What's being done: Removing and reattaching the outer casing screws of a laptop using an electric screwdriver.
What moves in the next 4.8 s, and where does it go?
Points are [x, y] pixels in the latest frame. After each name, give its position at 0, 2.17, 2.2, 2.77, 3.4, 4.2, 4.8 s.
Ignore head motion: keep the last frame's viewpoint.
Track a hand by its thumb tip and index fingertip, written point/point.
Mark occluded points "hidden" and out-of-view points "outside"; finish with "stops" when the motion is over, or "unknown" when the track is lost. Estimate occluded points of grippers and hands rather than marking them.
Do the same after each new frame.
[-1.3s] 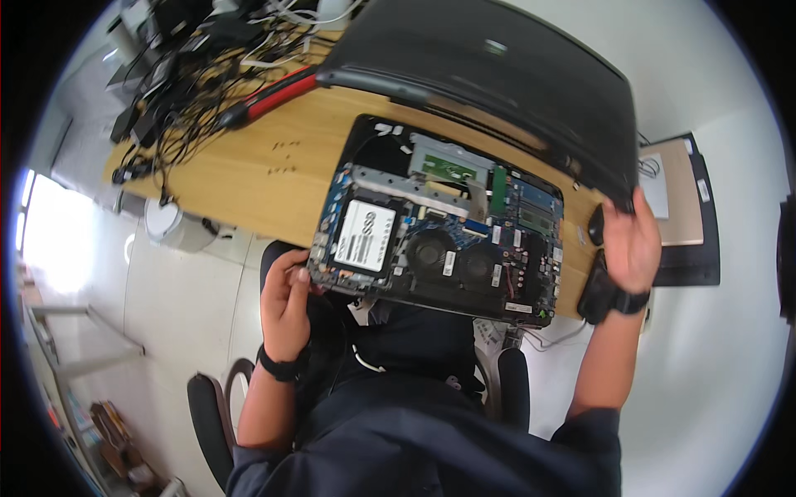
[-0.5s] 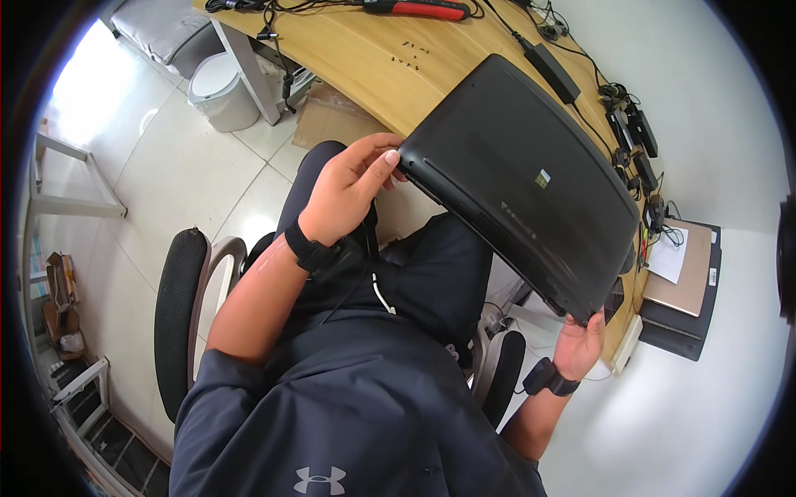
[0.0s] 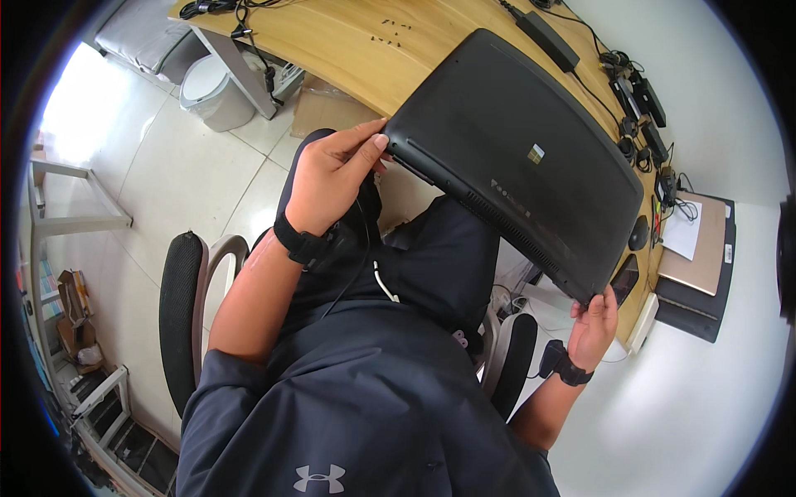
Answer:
black laptop bottom cover: [516, 165] [519, 160] [520, 160] [526, 160] [534, 175] [516, 158] [523, 158]
left hand: [383, 139]/[390, 125] [390, 127]/[396, 103] [390, 128]/[395, 103] [376, 123]/[381, 96] [352, 112]/[362, 93] [383, 131]/[385, 119] [424, 145]/[432, 181]
right hand: [606, 296]/[603, 276] [583, 290]/[593, 278] [582, 290]/[592, 278] [574, 288]/[590, 274] [576, 285]/[589, 269] [588, 293]/[598, 263] [593, 301]/[608, 268]

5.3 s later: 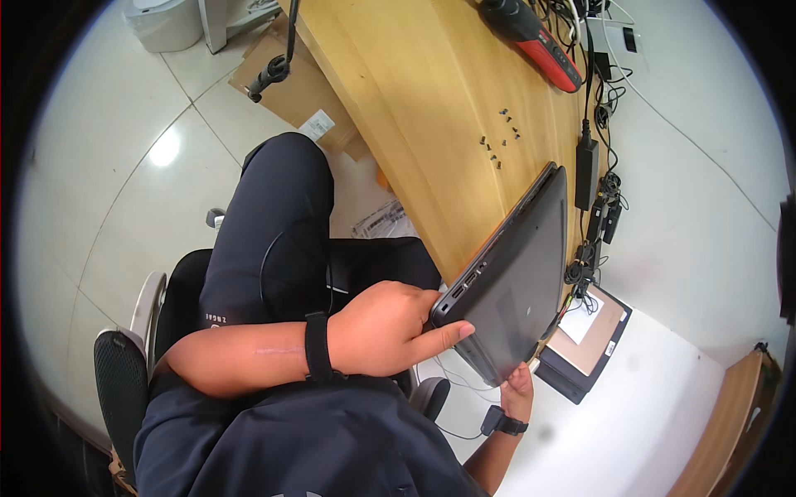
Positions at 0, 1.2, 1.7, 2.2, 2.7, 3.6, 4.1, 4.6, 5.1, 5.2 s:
laptop with white and orange lid: [507, 280] [521, 289] [511, 298] [496, 298] [475, 295] [478, 334] [488, 327] stops
black laptop bottom cover: [519, 283] [529, 291] [521, 301] [504, 302] [477, 291] [484, 332] [495, 324] stops
left hand: [465, 334]/[423, 330] [477, 306]/[443, 325] [470, 320]/[422, 344] [481, 310]/[454, 311] [440, 336]/[412, 352] [466, 303]/[416, 328] [474, 313]/[448, 324] [469, 304]/[416, 342] [472, 326]/[440, 347] [475, 347]/[451, 356]
right hand: [501, 382]/[513, 357] [523, 379]/[518, 357] [532, 361]/[517, 354] [522, 361]/[508, 362] [530, 356]/[519, 364] [494, 335]/[454, 343] [508, 351]/[469, 350] [487, 350]/[454, 348] [493, 367]/[466, 368] [490, 364]/[462, 364]

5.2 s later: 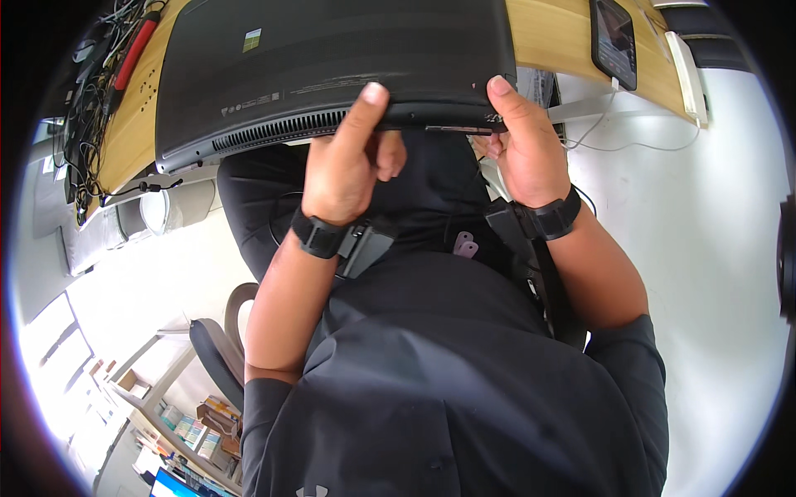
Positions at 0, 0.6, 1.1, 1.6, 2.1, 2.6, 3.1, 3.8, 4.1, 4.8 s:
laptop with white and orange lid: [336, 62] [327, 64] [336, 52] [336, 61] [313, 75] [315, 79] [323, 46] [423, 170] [429, 180] [368, 213]
black laptop bottom cover: [336, 52] [327, 54] [339, 43] [336, 54] [312, 67] [312, 73] [323, 46] [433, 190] [439, 200] hidden
left hand: [373, 88]/[392, 125] [325, 126]/[365, 170] [191, 146]/[236, 150] [158, 149]/[201, 142] [156, 152]/[200, 153] [183, 170]/[225, 177] [199, 166]/[219, 185] [267, 300]/[251, 260] [283, 298]/[268, 261] [288, 317]/[270, 267]
right hand: [501, 72]/[485, 114] [473, 75]/[446, 121] [463, 94]/[420, 121] [486, 103]/[457, 131] [521, 99]/[477, 90] [561, 73]/[528, 69] [544, 105]/[521, 81] [533, 100]/[523, 100] [538, 114]/[526, 110] [576, 155]/[541, 97]

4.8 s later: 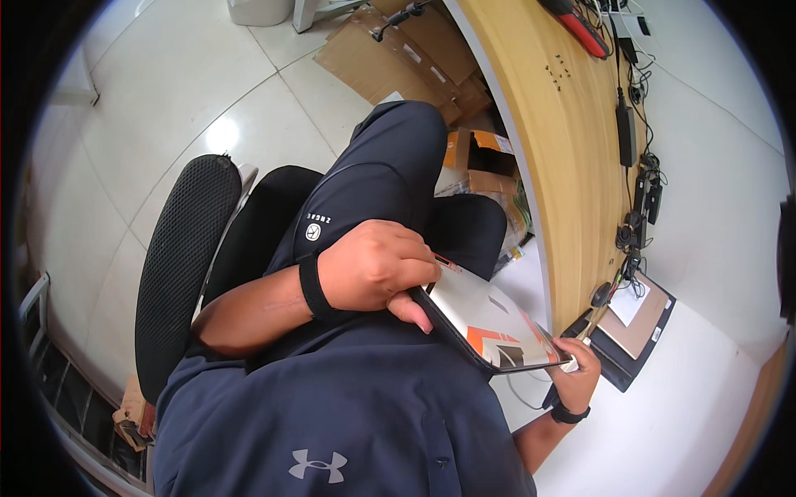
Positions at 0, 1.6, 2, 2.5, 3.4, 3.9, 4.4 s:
laptop with white and orange lid: [491, 317] [577, 345] [582, 348] [592, 367] [591, 363] [590, 368] [596, 368]
black laptop bottom cover: hidden [558, 379] [557, 379] [580, 387] [581, 382] [580, 387] [589, 379]
left hand: [426, 335]/[429, 279] [511, 380]/[554, 355] [518, 381]/[559, 354] [544, 388]/[582, 356] [549, 382]/[583, 352] [547, 386]/[581, 357] [556, 369]/[579, 329]
right hand: [546, 364]/[561, 343] [579, 400]/[614, 379] [564, 390]/[595, 367] [588, 398]/[615, 381] [584, 397]/[618, 378] [584, 396]/[612, 387] [593, 400]/[619, 382]

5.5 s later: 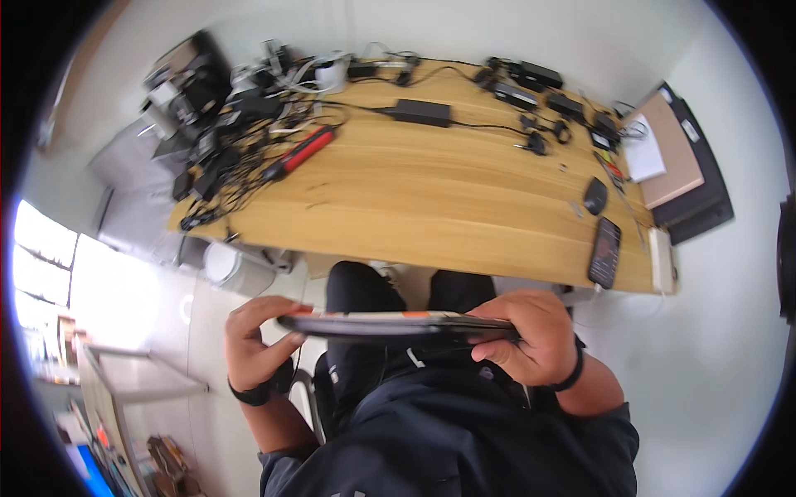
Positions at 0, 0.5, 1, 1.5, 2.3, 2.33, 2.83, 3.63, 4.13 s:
laptop with white and orange lid: [398, 323] [349, 354] [336, 351] [337, 340] [338, 332] [339, 331] [361, 330] [352, 335] [361, 343]
left hand: [307, 340]/[299, 308] [303, 367]/[320, 343] [273, 377]/[314, 357] [263, 377]/[313, 360] [263, 363]/[310, 352] [265, 361]/[309, 350] [280, 344]/[312, 341] [279, 333]/[328, 328] [336, 371]/[321, 350]
right hand: [469, 362]/[475, 322] [371, 376]/[378, 353] [348, 386]/[350, 356] [342, 381]/[342, 353] [351, 374]/[346, 343] [354, 372]/[348, 342] [393, 363]/[383, 346] [393, 360]/[399, 338] [407, 368]/[413, 343]

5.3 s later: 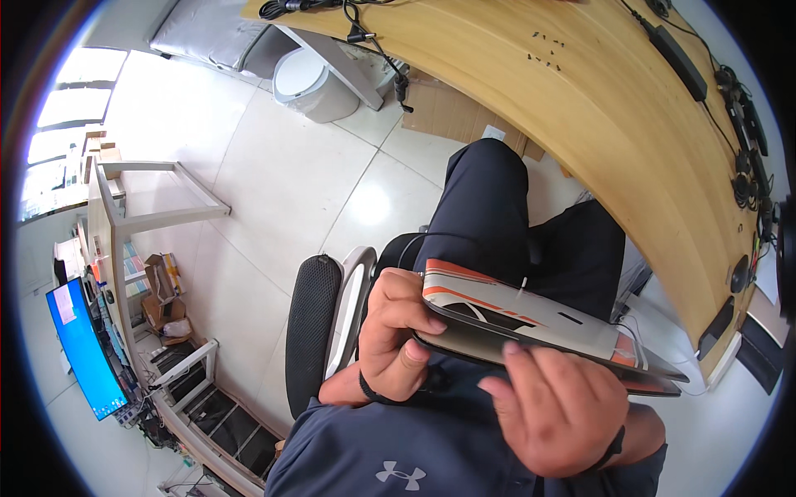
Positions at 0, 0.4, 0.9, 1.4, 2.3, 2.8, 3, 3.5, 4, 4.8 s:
laptop with white and orange lid: [541, 321] [538, 316] [534, 318] [523, 320] [543, 320] [554, 330] [555, 331] [555, 329] [554, 323] [575, 331]
left hand: [425, 350]/[437, 325] [428, 349]/[431, 331] [436, 359]/[443, 311] [438, 354]/[441, 332] [472, 388]/[469, 341] [484, 366]/[471, 341] [474, 372]/[462, 343] [480, 371]/[479, 348] [485, 368]/[478, 338] [535, 378]/[539, 356]
right hand: [489, 382]/[514, 348] [462, 348]/[470, 332] [433, 360]/[469, 335] [412, 357]/[445, 333] [502, 369]/[522, 345] [500, 375]/[507, 352] [518, 384]/[534, 359] [517, 377]/[527, 363] [547, 383]/[573, 363] [557, 390]/[575, 376]

